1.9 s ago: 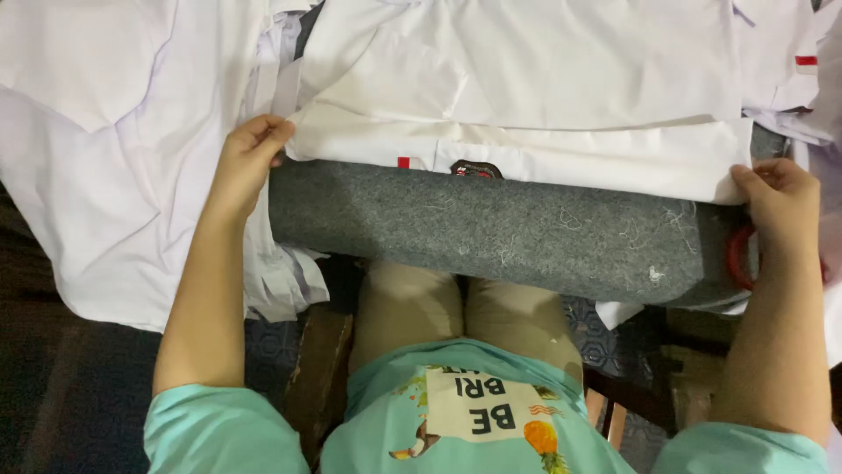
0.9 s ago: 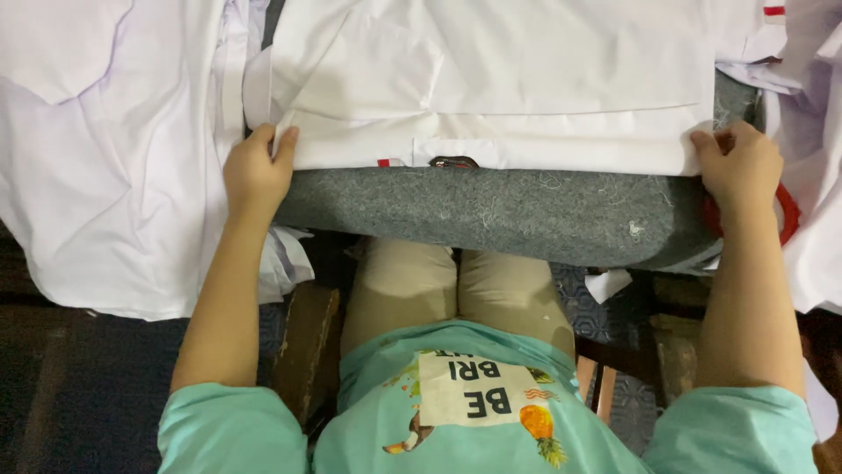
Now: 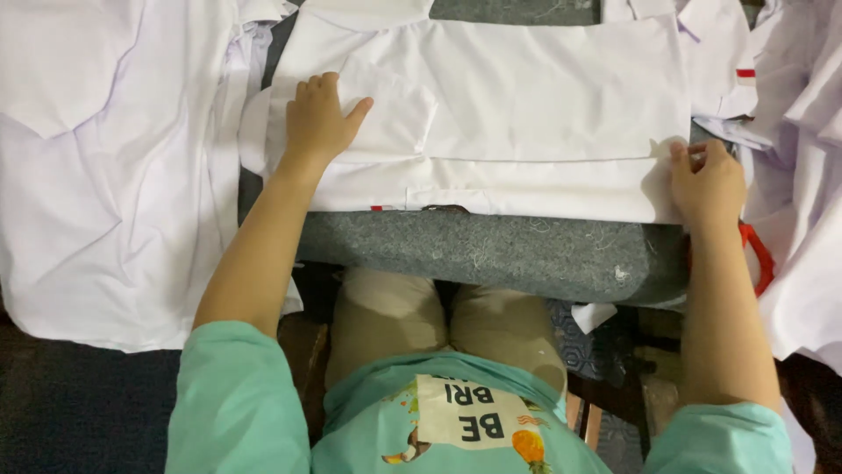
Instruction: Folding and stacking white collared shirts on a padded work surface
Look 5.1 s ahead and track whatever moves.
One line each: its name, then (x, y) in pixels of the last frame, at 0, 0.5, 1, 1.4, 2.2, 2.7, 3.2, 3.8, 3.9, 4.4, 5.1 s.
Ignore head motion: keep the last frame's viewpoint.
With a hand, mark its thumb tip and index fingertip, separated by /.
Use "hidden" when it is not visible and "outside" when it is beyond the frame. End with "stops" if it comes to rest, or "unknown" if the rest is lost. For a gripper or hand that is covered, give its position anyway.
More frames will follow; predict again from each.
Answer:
white collared shirt with badge: (480, 118) (478, 117) (478, 116) (484, 121) (483, 121) (484, 119) (493, 118) (497, 117) (497, 119) (499, 118) (492, 118)
left hand: (368, 101)/(337, 82) (324, 62)/(318, 82) (445, 211)/(444, 166) (448, 246)/(444, 191) (412, 209)/(407, 172) (327, 176)/(296, 141) (289, 204)/(271, 171) (272, 193)/(274, 197) (274, 191)/(278, 194) (272, 191)/(272, 188) (282, 158)/(274, 166)
right hand: (677, 145)/(690, 157) (683, 145)/(696, 156) (564, 181)/(577, 145) (447, 239)/(452, 195) (448, 224)/(430, 184) (440, 175)/(434, 158) (400, 81)/(416, 92) (409, 75)/(427, 87) (411, 74)/(427, 87) (424, 81)/(432, 64) (628, 181)/(634, 172)

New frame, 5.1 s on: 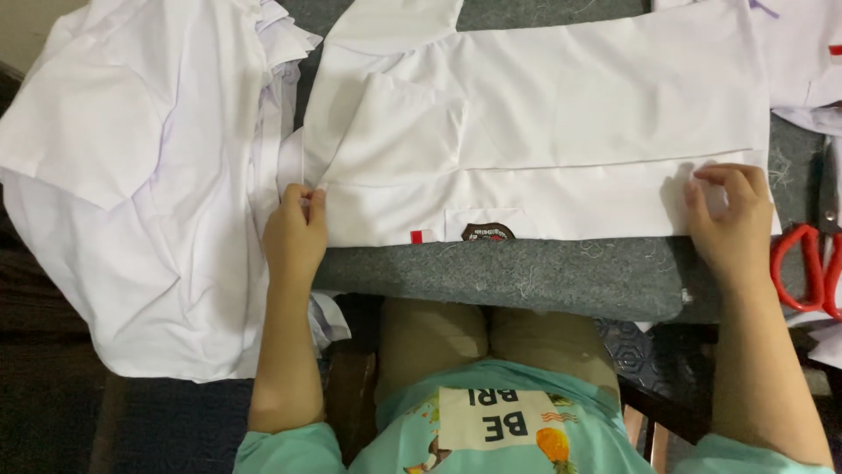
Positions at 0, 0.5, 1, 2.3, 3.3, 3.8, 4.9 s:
white collared shirt with badge: (533, 132) (534, 133) (535, 133) (528, 168) (540, 170) (535, 170) (546, 174)
left hand: (319, 193)/(312, 200) (310, 194)/(310, 206) (316, 233)/(308, 218) (359, 156)/(340, 162) (345, 189)/(326, 171) (506, 281)/(502, 233) (491, 266)/(496, 240)
right hand: (694, 185)/(701, 175) (716, 195)/(735, 177) (752, 217)/(777, 220) (742, 220)/(751, 217) (745, 228)/(743, 211) (708, 218)/(714, 214) (840, 182)/(824, 178)

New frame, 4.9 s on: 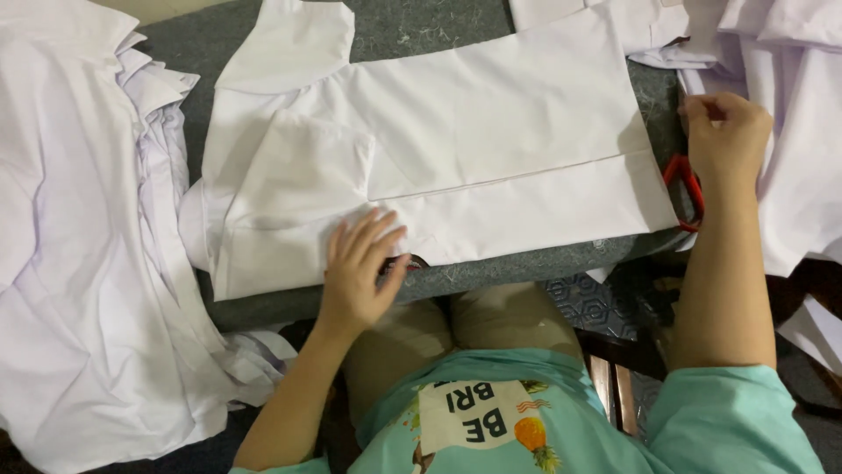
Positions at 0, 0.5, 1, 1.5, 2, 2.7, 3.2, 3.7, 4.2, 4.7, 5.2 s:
white collared shirt with badge: (434, 158) (429, 160) (421, 159) (417, 159) (406, 160) (423, 156) (417, 155) stops
left hand: (407, 258)/(405, 232) (224, 258)/(198, 232) (237, 272)/(213, 276) (216, 268)/(208, 273) (224, 269)/(198, 259) (367, 240)/(343, 201) (347, 230)/(322, 200) (230, 188)/(225, 206) (286, 237)/(267, 196) (280, 260)/(263, 194) (289, 257)/(247, 187)
right hand: (695, 106)/(683, 106) (623, 166)/(607, 148) (405, 276)/(393, 269) (402, 269)/(390, 262) (397, 277)/(374, 242) (352, 144)/(353, 124) (342, 127)/(348, 118) (375, 244)/(394, 248) (357, 200)/(369, 198) (372, 207)/(371, 180) (362, 231)/(347, 196)

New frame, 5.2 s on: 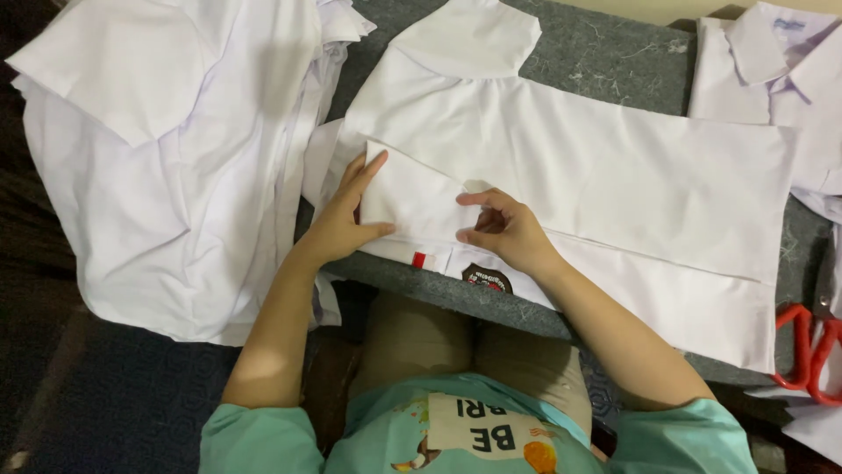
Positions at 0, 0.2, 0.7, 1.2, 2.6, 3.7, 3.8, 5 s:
white collared shirt with badge: (553, 195) (551, 194) (552, 196) (553, 195) (550, 234) (547, 238) (544, 234) (542, 232)
left hand: (390, 233)/(387, 155) (384, 240)/(381, 154) (416, 208)/(420, 170) (416, 172)/(397, 130) (354, 192)/(358, 184) (369, 133)/(365, 127) (374, 108)/(345, 103) (361, 114)/(372, 98)
right hand: (460, 240)/(461, 201) (465, 244)/(460, 201) (451, 232)/(450, 180) (555, 219)/(559, 175) (751, 291)/(744, 271) (791, 240)/(786, 240) (786, 222)/(776, 251) (774, 218)/(772, 215)

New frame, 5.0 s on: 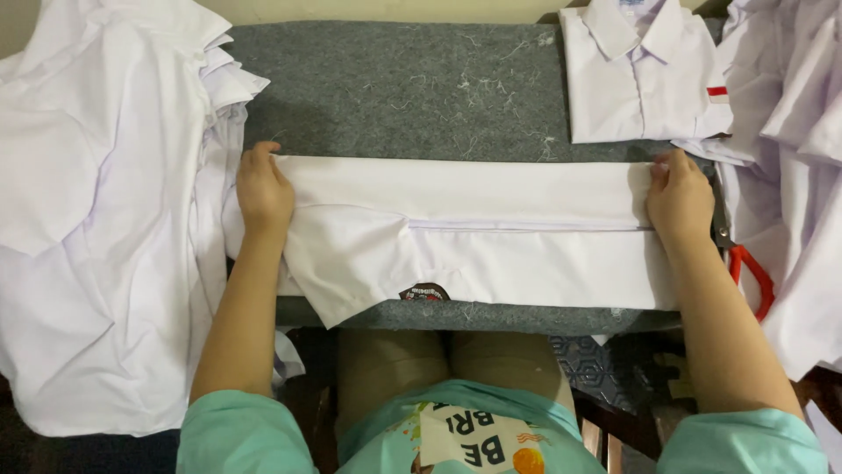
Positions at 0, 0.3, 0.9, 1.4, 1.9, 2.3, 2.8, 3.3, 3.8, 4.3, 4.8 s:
left hand: (268, 163)/(275, 146) (267, 154)/(272, 144) (263, 153)/(269, 145) (278, 145)/(268, 136) (464, 248)/(451, 213) (457, 248)/(447, 212) unknown
right hand: (664, 169)/(662, 166) (657, 166)/(661, 162) (663, 166)/(658, 161) (624, 172)/(630, 156) (529, 216)/(529, 208) (535, 124)/(545, 83) (488, 174)/(487, 168) (628, 154)/(633, 147) (658, 133)/(671, 153) (667, 133)/(681, 146) (545, 179)/(549, 161)

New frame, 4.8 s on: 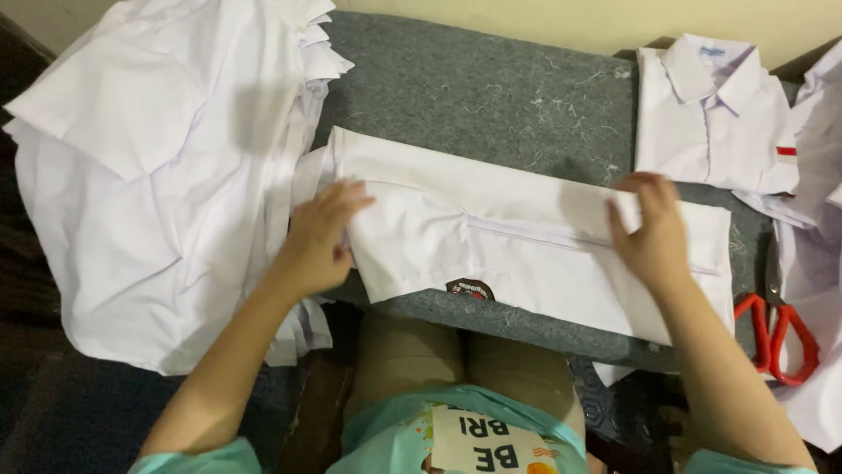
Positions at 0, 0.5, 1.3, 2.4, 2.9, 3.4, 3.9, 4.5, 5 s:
white collared shirt with badge: (520, 240) (520, 239) (519, 239) (517, 241) (511, 242) (508, 241) (506, 238) (491, 179) (496, 189)
left hand: (333, 247)/(371, 204) (358, 265)/(384, 251) (369, 172)/(346, 162) (337, 133)/(336, 129) (406, 174)/(409, 158) (388, 168)/(373, 147) (355, 146)/(323, 129) outside (568, 268)/(585, 251)
right hand: (612, 202)/(619, 186) (467, 257)/(440, 236) (462, 197)/(467, 175) (424, 244)/(418, 204) (478, 213)/(490, 185) (713, 256)/(726, 229) (692, 241)/(719, 264) (665, 287)/(672, 286) (655, 294)/(661, 270)

